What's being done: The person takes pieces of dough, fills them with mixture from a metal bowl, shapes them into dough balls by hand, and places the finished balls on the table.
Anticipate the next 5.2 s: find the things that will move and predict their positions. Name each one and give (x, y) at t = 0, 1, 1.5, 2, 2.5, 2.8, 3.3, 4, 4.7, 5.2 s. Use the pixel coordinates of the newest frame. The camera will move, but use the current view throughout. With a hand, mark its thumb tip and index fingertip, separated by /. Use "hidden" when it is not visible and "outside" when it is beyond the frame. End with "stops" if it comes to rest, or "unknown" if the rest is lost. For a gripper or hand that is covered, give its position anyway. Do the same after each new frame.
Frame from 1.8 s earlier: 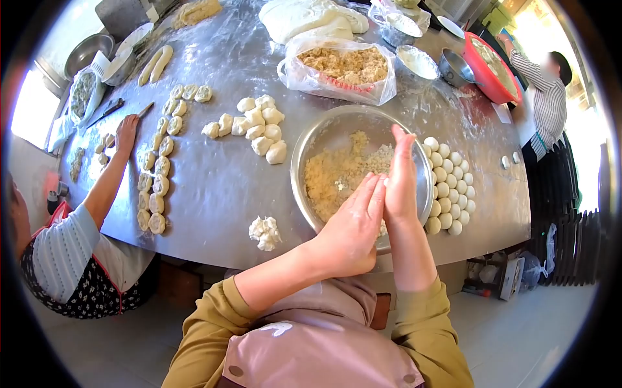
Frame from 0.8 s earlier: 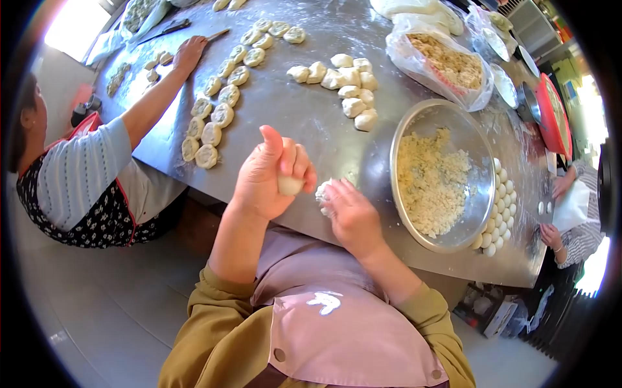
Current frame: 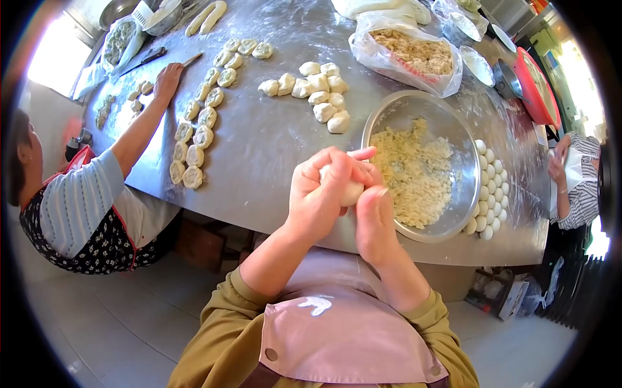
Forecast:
filled dough ball: (349, 191) (509, 231) (502, 229) stops
white dough piece: (269, 87) (269, 87) (269, 87) (269, 87) (274, 159) (276, 160) (279, 163) (309, 168) (427, 168) (422, 162)
left hand: (345, 160)/(367, 164) (371, 160)/(382, 141) (327, 146)/(346, 140) (274, 104)/(260, 80) (279, 159)/(280, 149) (287, 157)/(286, 153) (295, 161)/(276, 133) (314, 154)/(323, 148) (415, 152)/(426, 153) (418, 148)/(427, 147)
right hand: (362, 183)/(347, 167) (517, 225)/(513, 230) (521, 224)/(512, 230) (451, 190)/(444, 177) (427, 188)/(431, 178) (426, 190)/(430, 179) (411, 198)/(426, 166) (408, 171)/(404, 157) (428, 167)/(431, 154) (432, 163)/(431, 152)

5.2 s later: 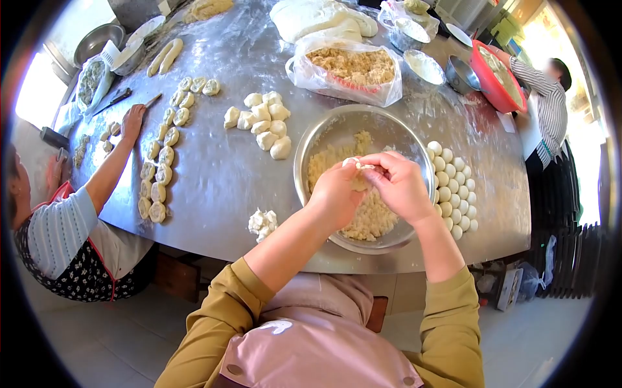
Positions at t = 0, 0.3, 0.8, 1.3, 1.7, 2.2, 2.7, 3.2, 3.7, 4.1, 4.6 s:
white dough piece: (359, 174) (349, 174) (347, 172) (353, 173) (369, 183) (376, 190) (391, 179) hidden hidden hidden (346, 183)
left hand: (352, 161)/(364, 159) (340, 153)/(351, 154) (346, 157)/(350, 157) (355, 159)/(362, 158) (364, 165)/(383, 168) (381, 181)/(392, 170) (382, 174)/(393, 160) (374, 188)/(389, 146) (383, 177)/(392, 166) (316, 135)/(348, 169) (309, 146)/(361, 146)
right hand: (366, 174)/(363, 162) (368, 176)/(370, 153) (379, 173)/(380, 162) (367, 180)/(366, 169) (358, 207)/(380, 157) (395, 178)/(381, 170) (418, 165)/(397, 155) (399, 165)/(371, 174) (416, 153)/(416, 127) (369, 175)/(375, 145) (368, 178)/(342, 173)

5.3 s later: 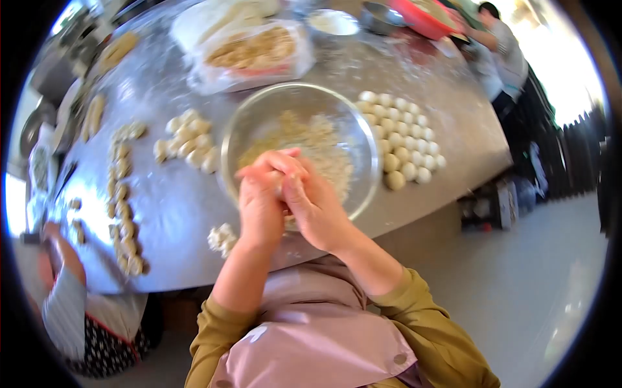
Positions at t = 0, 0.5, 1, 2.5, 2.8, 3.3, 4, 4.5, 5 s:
white dough piece: (279, 184) (449, 175) (437, 174) stops
white dough piece: (160, 151) (160, 151) (160, 151) hidden hidden (183, 222) (254, 179) (298, 168) (288, 168)
left hand: (247, 166)/(292, 162) (238, 161)/(273, 140) (250, 164)/(279, 149) (188, 214)/(179, 196) (195, 207)/(170, 189) (180, 223)/(170, 217) (244, 165)/(261, 155) (278, 157)/(294, 153) (276, 154)/(290, 151)
right hand: (289, 174)/(264, 169) (457, 164)/(449, 171) (445, 159)/(443, 175) (323, 176)/(329, 164) (316, 188)/(323, 159) (314, 182)/(310, 156) (293, 185)/(293, 171) (288, 170)/(289, 152) (290, 161)/(286, 151)

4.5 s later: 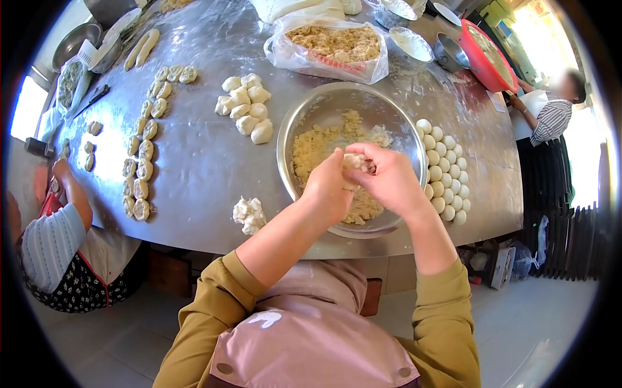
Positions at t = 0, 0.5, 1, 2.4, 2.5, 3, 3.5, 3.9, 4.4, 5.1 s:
white dough piece: (355, 170) (346, 166) (341, 160) (365, 168) (378, 165) (359, 180) (369, 166) (327, 162) (305, 173) (192, 227)
left hand: (338, 152)/(353, 154) (340, 150)/(352, 151) (344, 149)/(349, 147) (365, 162)/(375, 147) (368, 165)/(375, 142) (345, 191)/(353, 122) (358, 152)/(379, 142) (299, 123)/(332, 134) (322, 176)/(320, 166) (193, 199)/(206, 198)
right hand: (350, 169)/(354, 152) (354, 161)/(353, 150) (354, 172)/(358, 153) (389, 152)/(376, 140) (407, 147)/(389, 134) (372, 151)/(353, 157) (398, 148)/(394, 106) (333, 165)/(341, 137) (316, 174)/(333, 147) (251, 215)/(236, 203)

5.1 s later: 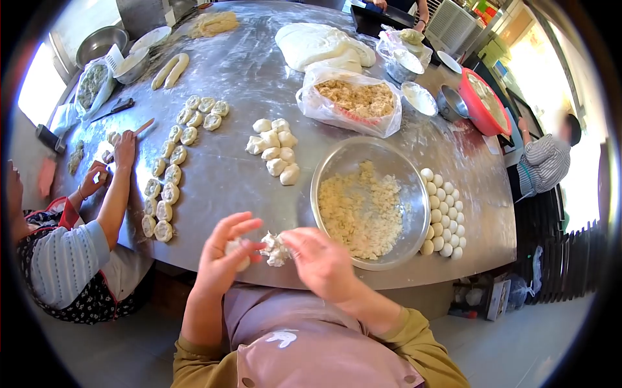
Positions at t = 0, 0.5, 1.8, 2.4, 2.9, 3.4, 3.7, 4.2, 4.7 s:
white dough piece: (237, 254) (243, 240) (471, 249) stops
white dough piece: (276, 167) (276, 167) (276, 167) (276, 167) (276, 167) (256, 202) (252, 208) (245, 218) (239, 227)
left hand: (244, 230)/(254, 229) (200, 194)/(221, 232) (367, 206)/(373, 184) (337, 209)/(343, 194) (285, 196)/(277, 169) (258, 210)/(260, 196) (256, 203)/(249, 202) (266, 212)/(247, 183) (241, 223)/(235, 218)
right hand: (295, 247)/(286, 236) (265, 256)/(269, 226) (487, 244)/(475, 241) (479, 242)/(474, 249) (408, 219)/(406, 210) (395, 220)/(401, 212) (389, 222)/(397, 213) (387, 221)/(396, 211) (381, 227)/(389, 212)

